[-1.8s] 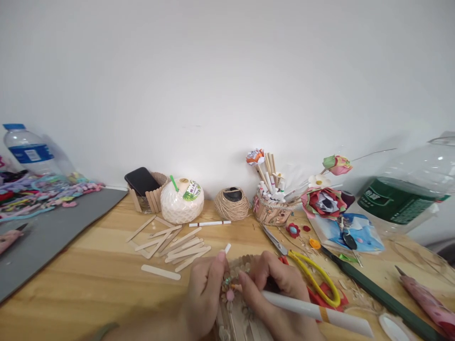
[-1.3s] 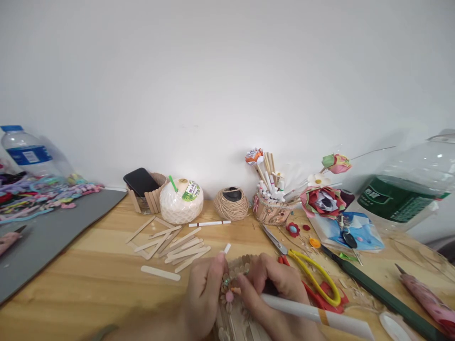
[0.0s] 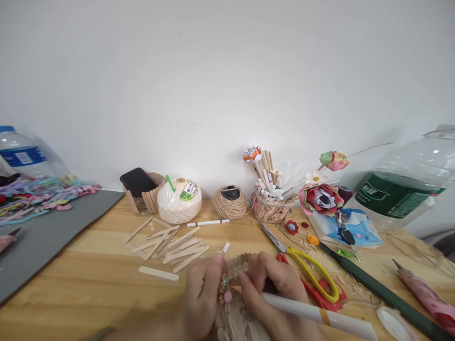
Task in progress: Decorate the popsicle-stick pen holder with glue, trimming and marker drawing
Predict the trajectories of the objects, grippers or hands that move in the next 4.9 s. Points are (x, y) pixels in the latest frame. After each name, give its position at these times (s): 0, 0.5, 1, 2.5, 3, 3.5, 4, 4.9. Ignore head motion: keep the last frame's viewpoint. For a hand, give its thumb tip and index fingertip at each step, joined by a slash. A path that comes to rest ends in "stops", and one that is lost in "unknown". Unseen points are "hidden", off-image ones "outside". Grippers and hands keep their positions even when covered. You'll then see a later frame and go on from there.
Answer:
popsicle-stick pen holder with pink and blue flowers: (240, 304) (240, 304) (243, 305) (248, 307) (248, 307) (248, 307) (251, 311) (250, 314)
white marker with orange band: (304, 310) (306, 308) (319, 300) outside outside outside (338, 319) outside
left hand: (224, 250)/(225, 298) (224, 251)/(226, 300) (220, 252)/(223, 303) (223, 271)/(232, 321) (221, 267)/(227, 315) (222, 267)/(226, 313) (220, 254)/(218, 296) (222, 258)/(223, 300)
right hand: (240, 271)/(264, 299) (242, 270)/(266, 297) (252, 263)/(272, 285) (258, 306)/outside (259, 301)/outside (256, 303)/outside (285, 270)/(298, 305) (267, 292)/(290, 330)

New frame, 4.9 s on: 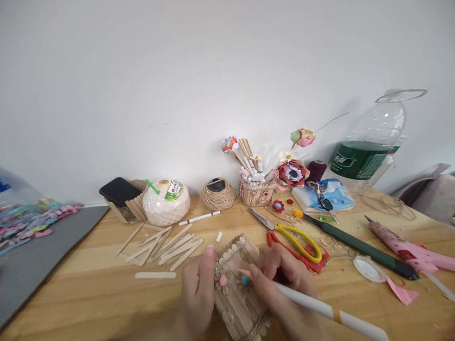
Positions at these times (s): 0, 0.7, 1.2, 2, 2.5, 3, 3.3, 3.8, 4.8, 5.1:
popsicle-stick pen holder with pink and blue flowers: (241, 288) (240, 287) (240, 287) (240, 287) (234, 276) (232, 273) (230, 268) (224, 255) (233, 298) (230, 298)
white marker with orange band: (309, 302) (299, 311) (300, 311) (299, 313) (316, 266) (307, 255) (297, 248) (288, 248) (264, 251) (270, 265)
left hand: (211, 245)/(216, 283) (212, 249)/(214, 286) (210, 247)/(215, 285) (211, 248)/(219, 288) (207, 229)/(209, 266) (200, 233)/(204, 263) (202, 224)/(206, 254) (194, 237)/(201, 255) (207, 229)/(209, 259) (207, 230)/(212, 264)
right hand: (251, 265)/(272, 291) (242, 271)/(264, 298) (241, 271)/(264, 296) (241, 273)/(263, 299) (271, 241)/(290, 265) (275, 229)/(280, 247) (272, 229)/(273, 236) (264, 228)/(259, 229) (224, 257)/(236, 267) (229, 256)/(247, 278)

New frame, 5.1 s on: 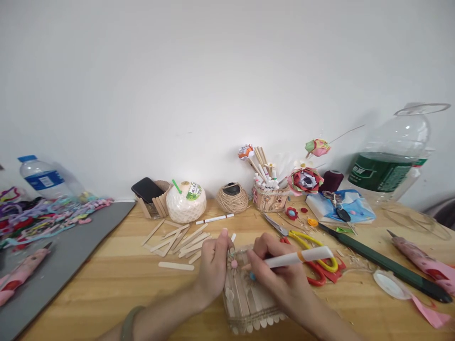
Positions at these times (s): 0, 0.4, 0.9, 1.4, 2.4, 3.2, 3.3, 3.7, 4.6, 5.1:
popsicle-stick pen holder with pink and blue flowers: (247, 289) (248, 292) (248, 293) (248, 293) (251, 283) (236, 251) (233, 244) (234, 237) (264, 220) (265, 219)
white marker with orange band: (286, 260) (285, 261) (285, 261) (283, 262) (286, 236) (326, 225) (318, 225) (296, 242) (316, 239) (322, 234)
left hand: (227, 227)/(230, 259) (227, 228)/(230, 261) (226, 228)/(229, 260) (229, 230)/(230, 263) (229, 226)/(226, 254) (217, 227)/(220, 251) (215, 228)/(218, 249) (223, 234)/(224, 249) (213, 207)/(216, 212) (242, 247)/(247, 247)
right hand: (247, 250)/(264, 270) (245, 252)/(262, 272) (245, 251)/(262, 271) (246, 254)/(262, 272) (255, 233)/(266, 248) (290, 208)/(282, 210) (287, 210)/(279, 210) (272, 227)/(268, 229) (293, 224)/(286, 225) (297, 220)/(292, 218)

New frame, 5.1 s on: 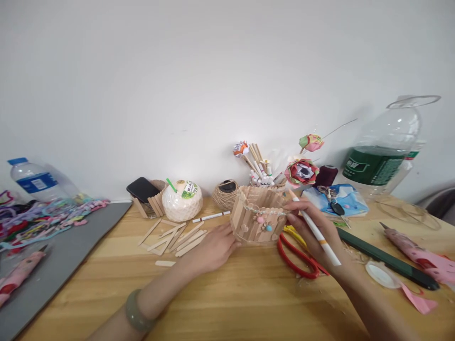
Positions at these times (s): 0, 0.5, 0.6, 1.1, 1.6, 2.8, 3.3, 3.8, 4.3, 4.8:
popsicle-stick pen holder with pink and blue flowers: (259, 215) (257, 224) (253, 226) (242, 225) stops
white marker with orange band: (314, 228) (301, 235) (294, 237) (313, 246) (295, 256) (281, 271) (292, 191) (283, 184) (276, 179) hidden
small white marker cap: hidden hidden hidden (241, 228) (252, 246) (241, 275) hidden hidden hidden hidden
red layered fabric flower: (302, 171) (302, 171) (302, 171) (302, 171) (302, 171) (302, 171) (302, 171) (303, 165) (303, 160) (319, 168)
left hand: (238, 243)/(244, 242) (216, 226)/(221, 228) (216, 217)/(219, 215) (243, 229)/(241, 227) (253, 245)/(249, 243) (233, 235)/(247, 253) (239, 230)/(243, 238) stops
right hand: (290, 215)/(286, 213) (279, 222)/(273, 223) (275, 225)/(269, 227) (283, 229)/(283, 237) (264, 250)/(272, 252) (281, 247)/(282, 261) (289, 188)/(287, 192) unknown

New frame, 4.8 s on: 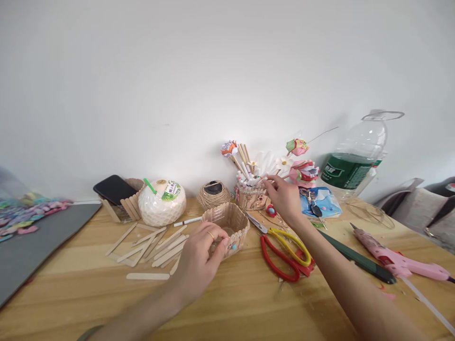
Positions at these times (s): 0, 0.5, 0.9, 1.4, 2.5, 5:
red layered fabric flower: (304, 172) (306, 176) (306, 176) (304, 163) (311, 158) (312, 184)
left hand: (224, 238)/(228, 247) (224, 238)/(228, 246) (225, 239)/(229, 246) (224, 240)/(229, 246) (226, 244)/(230, 247) (223, 321)/(214, 323)
right hand: (265, 181)/(264, 180) (261, 190)/(260, 185) (263, 172)/(262, 172) (259, 167)/(261, 164) (256, 170)/(258, 165) outside

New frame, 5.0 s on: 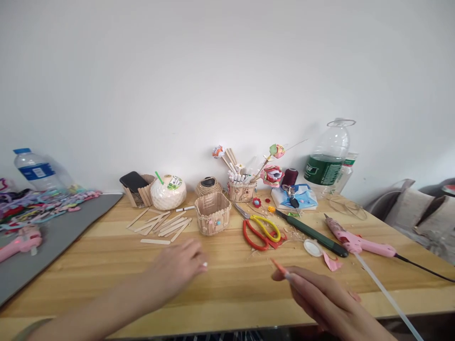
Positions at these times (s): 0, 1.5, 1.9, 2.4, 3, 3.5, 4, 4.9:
popsicle-stick pen holder with pink and blue flowers: (213, 213) (216, 222) (213, 226) (211, 225) stops
white marker with pink band: (288, 275) (239, 187) (234, 204) stops
left hand: (202, 259)/(199, 264) (211, 222)/(214, 215) (210, 228)/(214, 220) (208, 226)/(212, 222) (210, 227)/(209, 224) (209, 224)/(207, 225) stops
right hand: (293, 282)/(280, 276) (209, 188)/(221, 194) (206, 203)/(219, 211) stops

